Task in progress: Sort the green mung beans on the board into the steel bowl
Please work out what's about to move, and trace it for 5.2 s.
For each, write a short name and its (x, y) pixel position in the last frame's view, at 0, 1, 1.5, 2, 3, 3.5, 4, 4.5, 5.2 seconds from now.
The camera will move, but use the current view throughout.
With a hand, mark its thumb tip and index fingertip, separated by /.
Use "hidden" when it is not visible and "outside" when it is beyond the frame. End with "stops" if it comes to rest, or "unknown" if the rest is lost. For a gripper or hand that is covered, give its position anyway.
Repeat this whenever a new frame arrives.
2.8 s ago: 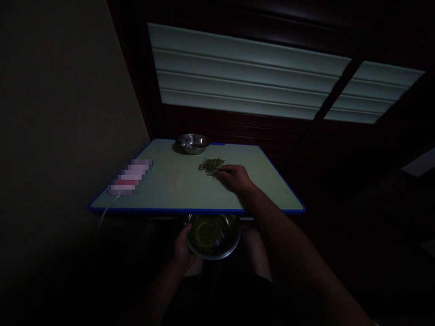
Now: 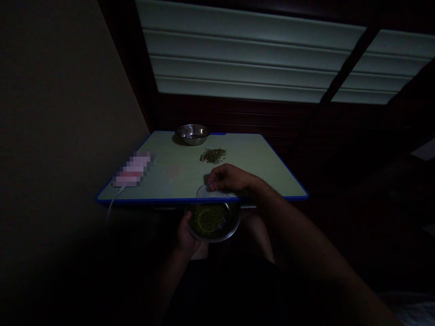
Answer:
clear plastic semicircular scraper: (210, 192) (224, 155) (222, 157) (220, 158) (222, 161) stops
right hand: (210, 190)/(210, 185) (230, 155)/(229, 153) (224, 157)/(221, 156) (225, 161)/(218, 156) (227, 160)/(223, 160) stops

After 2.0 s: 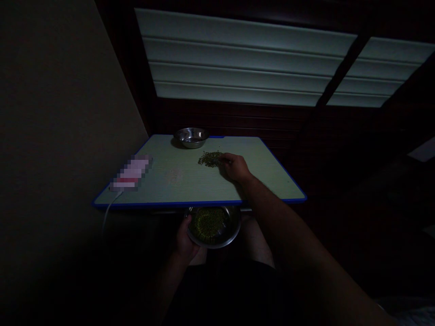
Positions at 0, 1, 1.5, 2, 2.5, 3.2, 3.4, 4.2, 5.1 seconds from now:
right hand: (223, 164)/(217, 160) (225, 163)/(222, 163) (226, 163)/(223, 163) (229, 161)/(225, 161) (227, 163)/(224, 163) (227, 162)/(224, 163) (226, 163)/(223, 163) stops

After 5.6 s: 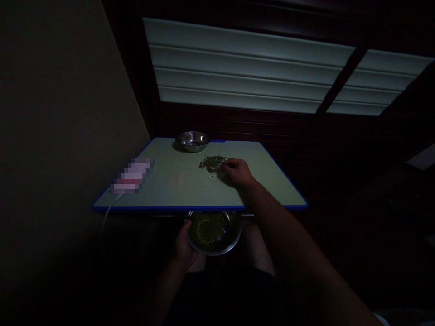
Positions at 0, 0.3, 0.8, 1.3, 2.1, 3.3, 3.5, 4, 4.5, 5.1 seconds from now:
clear plastic semicircular scraper: (219, 168) (217, 168) (217, 168) (212, 169) (211, 175) (215, 173) (214, 174) (210, 180) (206, 190) (208, 197)
right hand: (222, 167)/(220, 168) (220, 167)/(219, 169) (220, 169)/(218, 165) (217, 171)/(212, 167) (217, 174)/(214, 173) (222, 171)/(220, 168) (220, 173)/(219, 170) (214, 179)/(214, 174) (208, 189)/(208, 184) (209, 198)/(208, 191)

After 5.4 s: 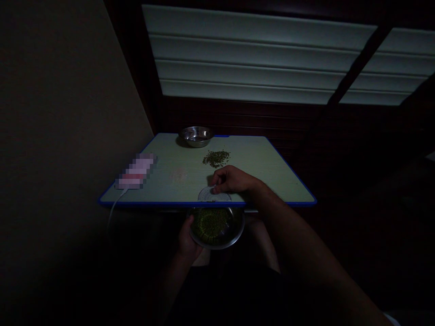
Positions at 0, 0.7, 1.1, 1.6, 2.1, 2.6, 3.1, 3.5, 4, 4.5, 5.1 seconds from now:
clear plastic semicircular scraper: (213, 194) (212, 195) (212, 192) (222, 161) (223, 160) (222, 160) (221, 162) stops
right hand: (213, 194)/(212, 188) (214, 195)/(212, 187) (214, 189)/(214, 182) (225, 162)/(226, 163) stops

